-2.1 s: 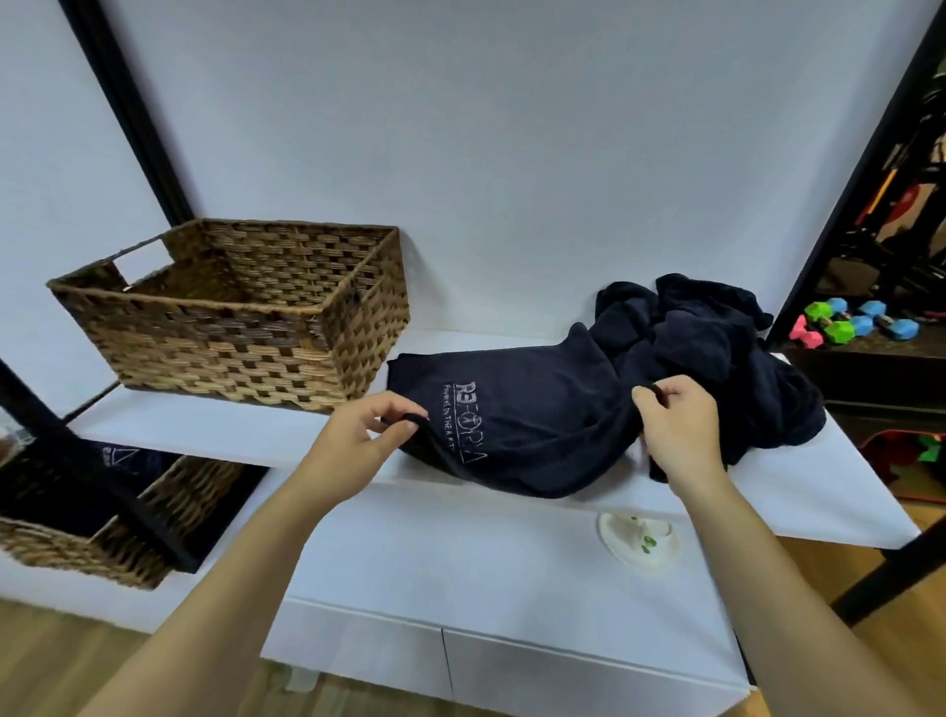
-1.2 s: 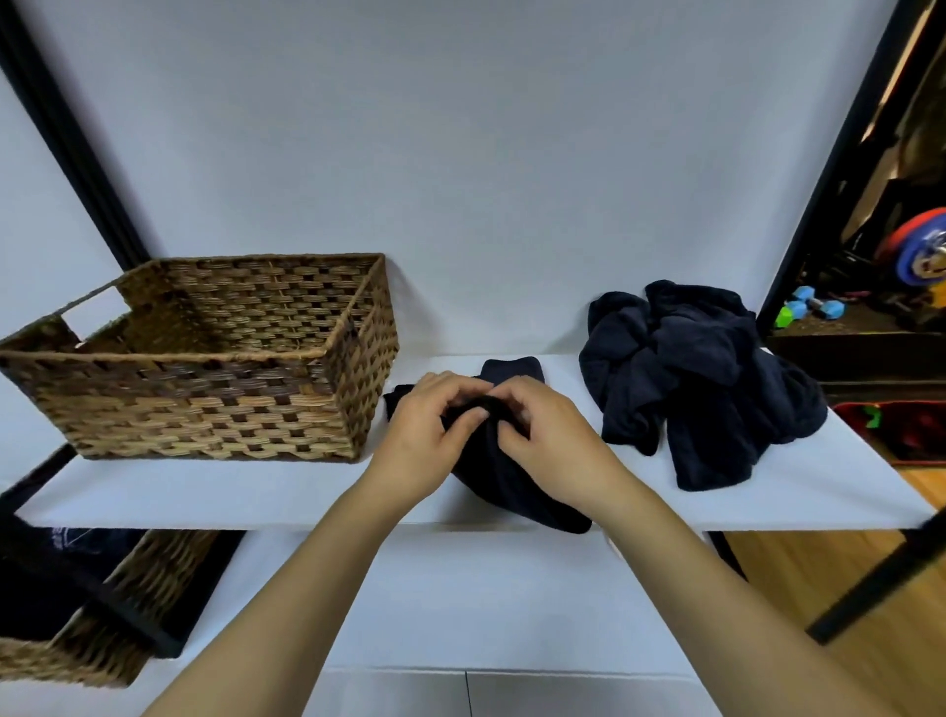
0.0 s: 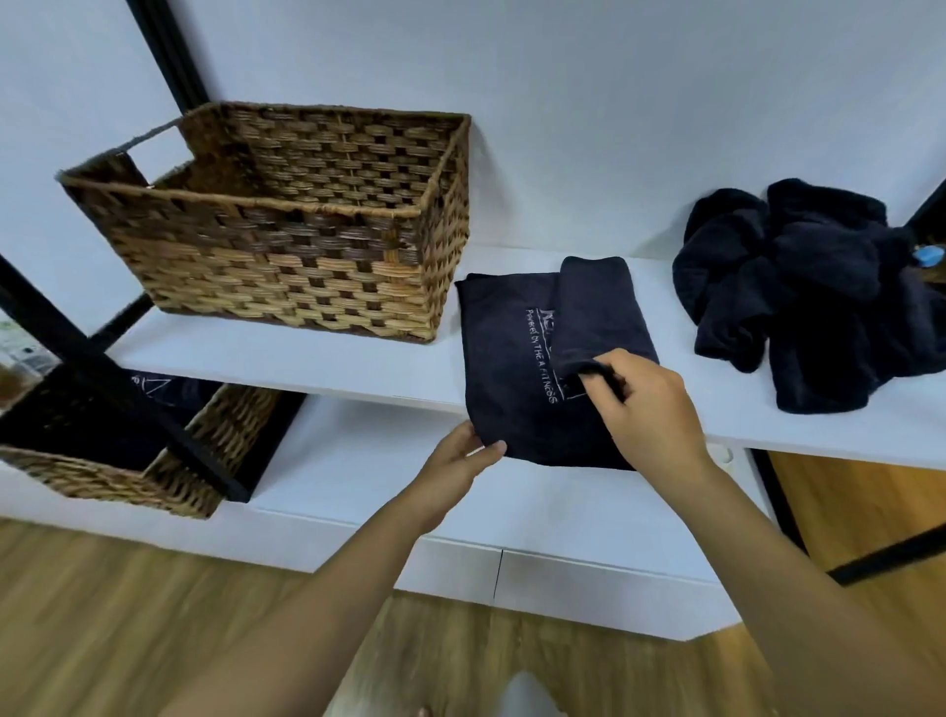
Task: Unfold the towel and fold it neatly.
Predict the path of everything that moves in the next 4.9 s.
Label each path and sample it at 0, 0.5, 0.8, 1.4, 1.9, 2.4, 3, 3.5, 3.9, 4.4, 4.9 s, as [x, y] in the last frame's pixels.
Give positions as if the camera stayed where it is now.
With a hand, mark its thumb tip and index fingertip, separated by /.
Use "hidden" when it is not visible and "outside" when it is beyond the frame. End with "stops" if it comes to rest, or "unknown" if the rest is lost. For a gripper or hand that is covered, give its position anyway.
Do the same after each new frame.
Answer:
navy towel with white logo: [550, 362] [546, 370] [545, 358] [529, 373] [526, 375] [522, 375] [526, 364] [506, 384] [511, 395] [522, 405] [530, 404]
left hand: [505, 443]/[506, 426] [482, 426]/[466, 394] [501, 420]/[516, 379] [453, 428]/[443, 426] [442, 445]/[438, 462] [445, 471]/[450, 473] [461, 420]/[459, 397] [473, 394]/[480, 363] [463, 354]/[473, 344] [489, 345]/[497, 333] [514, 327]/[527, 310]
right hand: [588, 371]/[586, 377] [589, 361]/[587, 358] [550, 360]/[565, 379] [544, 387]/[553, 404] [547, 382]/[557, 399] [540, 381]/[554, 400] [511, 386]/[512, 386] [496, 379]/[489, 381] [518, 357]/[515, 355] [521, 338]/[517, 334] [533, 342]/[528, 325]

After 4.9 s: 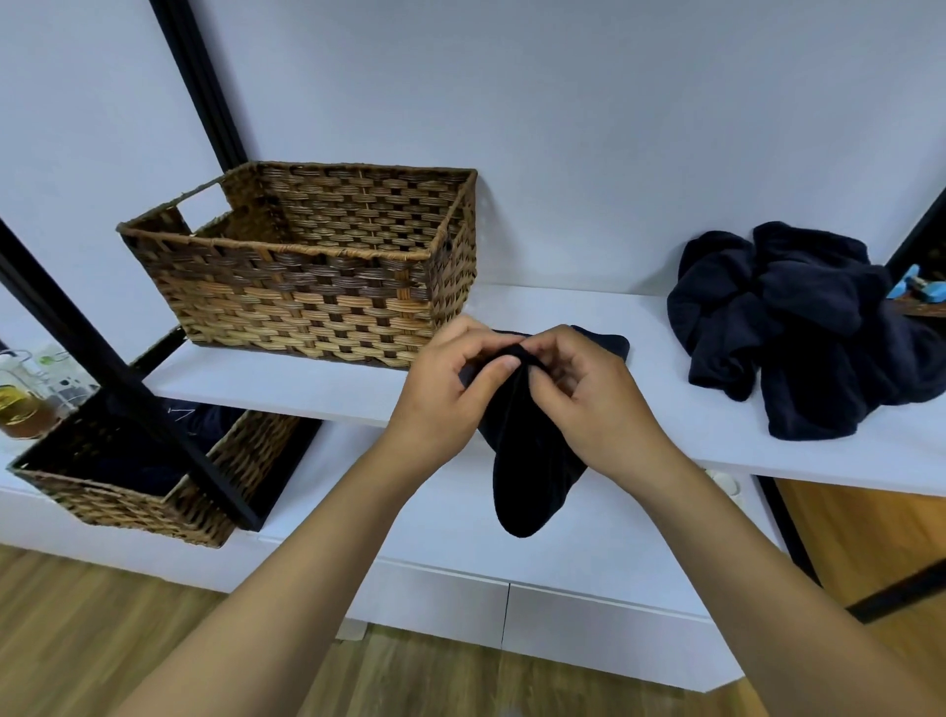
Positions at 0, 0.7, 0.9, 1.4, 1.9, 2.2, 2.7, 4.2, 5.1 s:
navy towel with white logo: [526, 426] [567, 376] [583, 320] [630, 199] [642, 146] [657, 172] [620, 248] [585, 353] [581, 350]
left hand: [511, 355]/[523, 341] [527, 292]/[533, 291] [518, 233]/[527, 229] outside outside outside [562, 45]/[559, 53] [536, 422]/[531, 415] [595, 440]/[606, 418]
right hand: [528, 369]/[523, 353] [640, 421]/[642, 441] [684, 316]/[706, 339] [779, 4]/[823, 33] outside outside [751, 57]/[744, 59] [644, 440]/[641, 430] [625, 397]/[662, 400]

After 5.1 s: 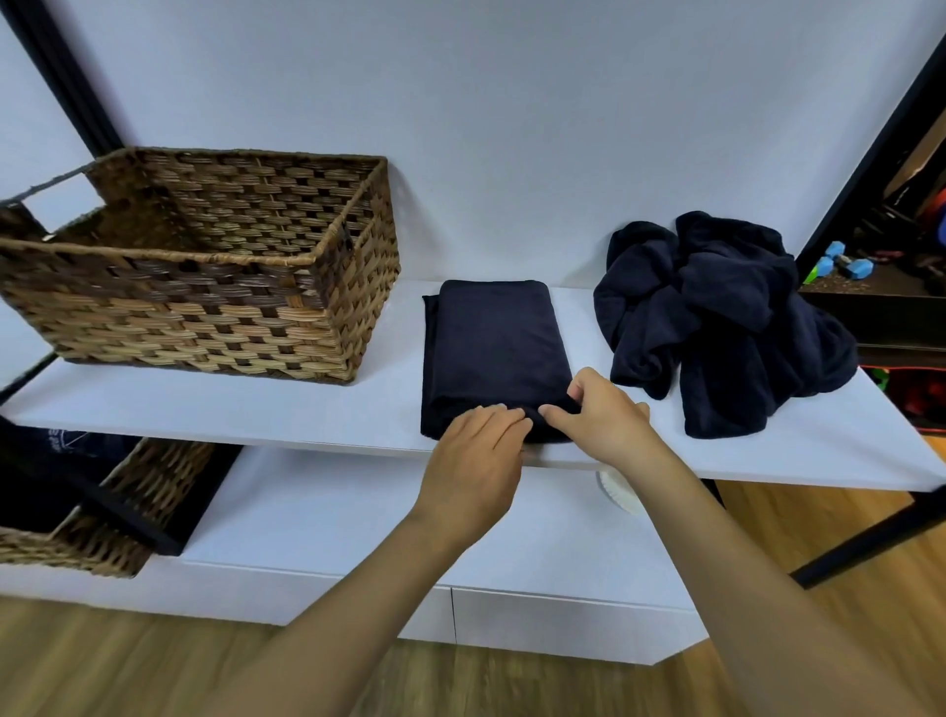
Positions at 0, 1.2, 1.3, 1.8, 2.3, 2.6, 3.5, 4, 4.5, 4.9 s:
navy towel with white logo: [495, 355] [496, 362] [495, 363] [498, 362] [497, 363] [496, 362] [499, 365] [500, 376] [503, 374] [508, 369]
left hand: [511, 450]/[522, 426] [467, 394]/[465, 406] [465, 384]/[461, 400] [479, 427]/[478, 397] [473, 371]/[464, 384] [479, 417]/[481, 389] [476, 384]/[481, 382] [490, 351]/[473, 379] [519, 376]/[478, 377] [515, 343]/[491, 347]
right hand: [543, 403]/[578, 405] [547, 394]/[545, 406] [546, 391]/[550, 403] [536, 428]/[543, 399] [533, 371]/[555, 392] [527, 394]/[539, 388] [497, 396]/[515, 388] [518, 379]/[539, 390] [524, 342]/[537, 369] [530, 324]/[548, 358]

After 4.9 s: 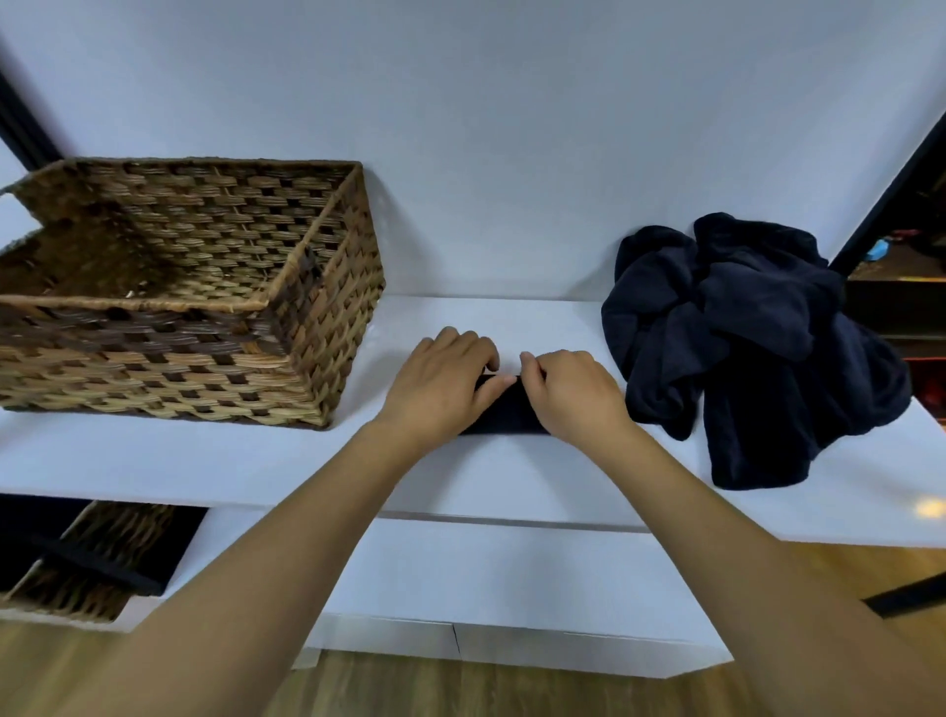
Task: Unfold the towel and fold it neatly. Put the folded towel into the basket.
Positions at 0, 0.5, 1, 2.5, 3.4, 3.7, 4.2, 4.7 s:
navy towel with white logo: [507, 408] [490, 389] [510, 319] [269, 260] [291, 268] [300, 272] [297, 272] [281, 262]
left hand: [514, 381]/[486, 381] [506, 372]/[476, 399] [494, 349]/[522, 319] [232, 279]/[242, 264] [255, 274]/[248, 251] [262, 272]/[266, 256] [266, 281]/[291, 254] [211, 146]/[222, 124]
right hand: [530, 354]/[553, 394] [509, 370]/[513, 361] [491, 318]/[491, 299] [292, 280]/[322, 256] [325, 285]/[341, 251] [334, 285]/[344, 250] [315, 267]/[319, 241] [232, 144]/[261, 130]

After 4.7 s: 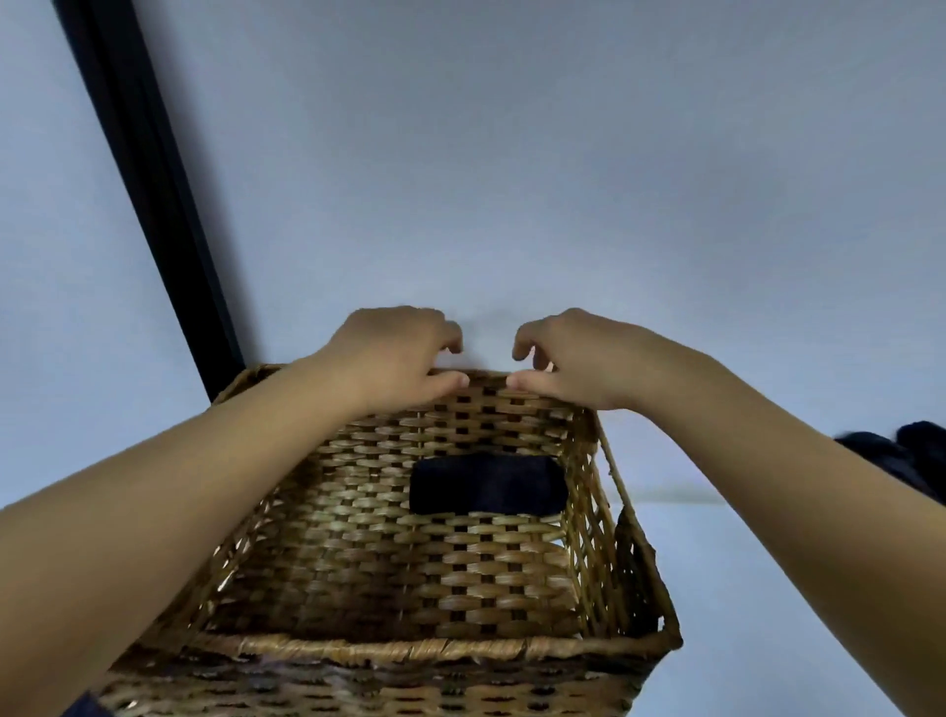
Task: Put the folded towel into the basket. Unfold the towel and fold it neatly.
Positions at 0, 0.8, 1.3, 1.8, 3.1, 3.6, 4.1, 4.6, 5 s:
navy towel with white logo: hidden hidden outside outside outside [859, 472] [901, 542] outside outside
left hand: [469, 379]/[462, 348] [871, 429]/[851, 342] outside outside [848, 229]/[871, 237] [771, 339]/[759, 334] [871, 531]/[861, 542] outside [922, 216]/outside
right hand: [504, 381]/[513, 358] [923, 415]/[907, 363] outside outside outside [901, 402]/[929, 429] outside outside outside

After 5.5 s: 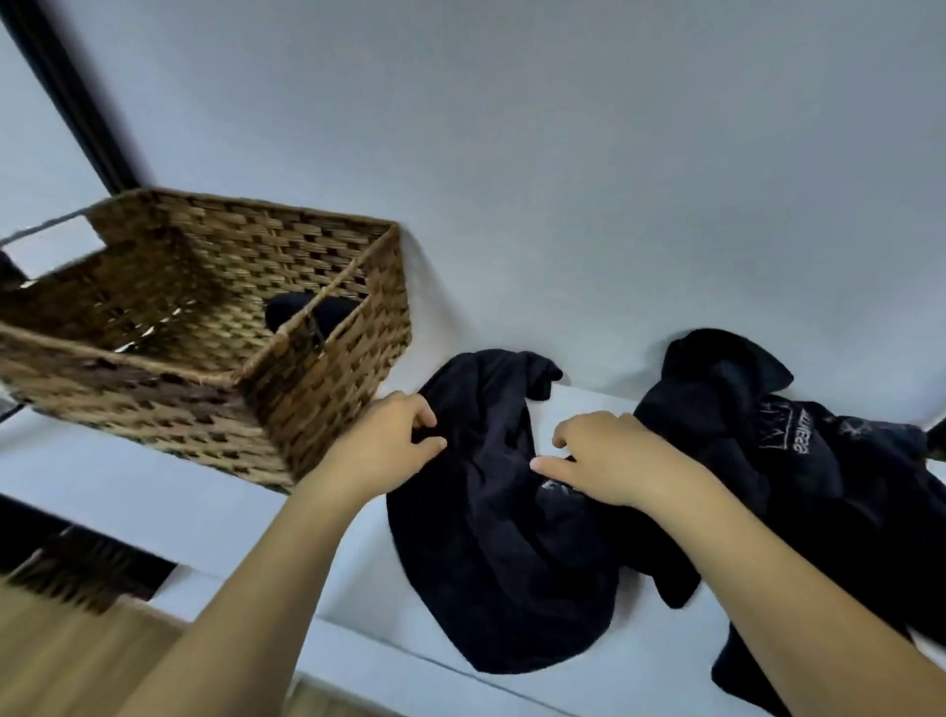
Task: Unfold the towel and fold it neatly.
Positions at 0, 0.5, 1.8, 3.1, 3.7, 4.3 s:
navy towel with white logo: [500, 510] [504, 533] outside outside outside outside
left hand: [444, 438]/[427, 423] [442, 483]/[403, 497] outside outside outside outside
right hand: [526, 453]/[560, 455] [503, 488]/[532, 482] [207, 703]/[220, 699] outside/[169, 683] outside [233, 709]/outside

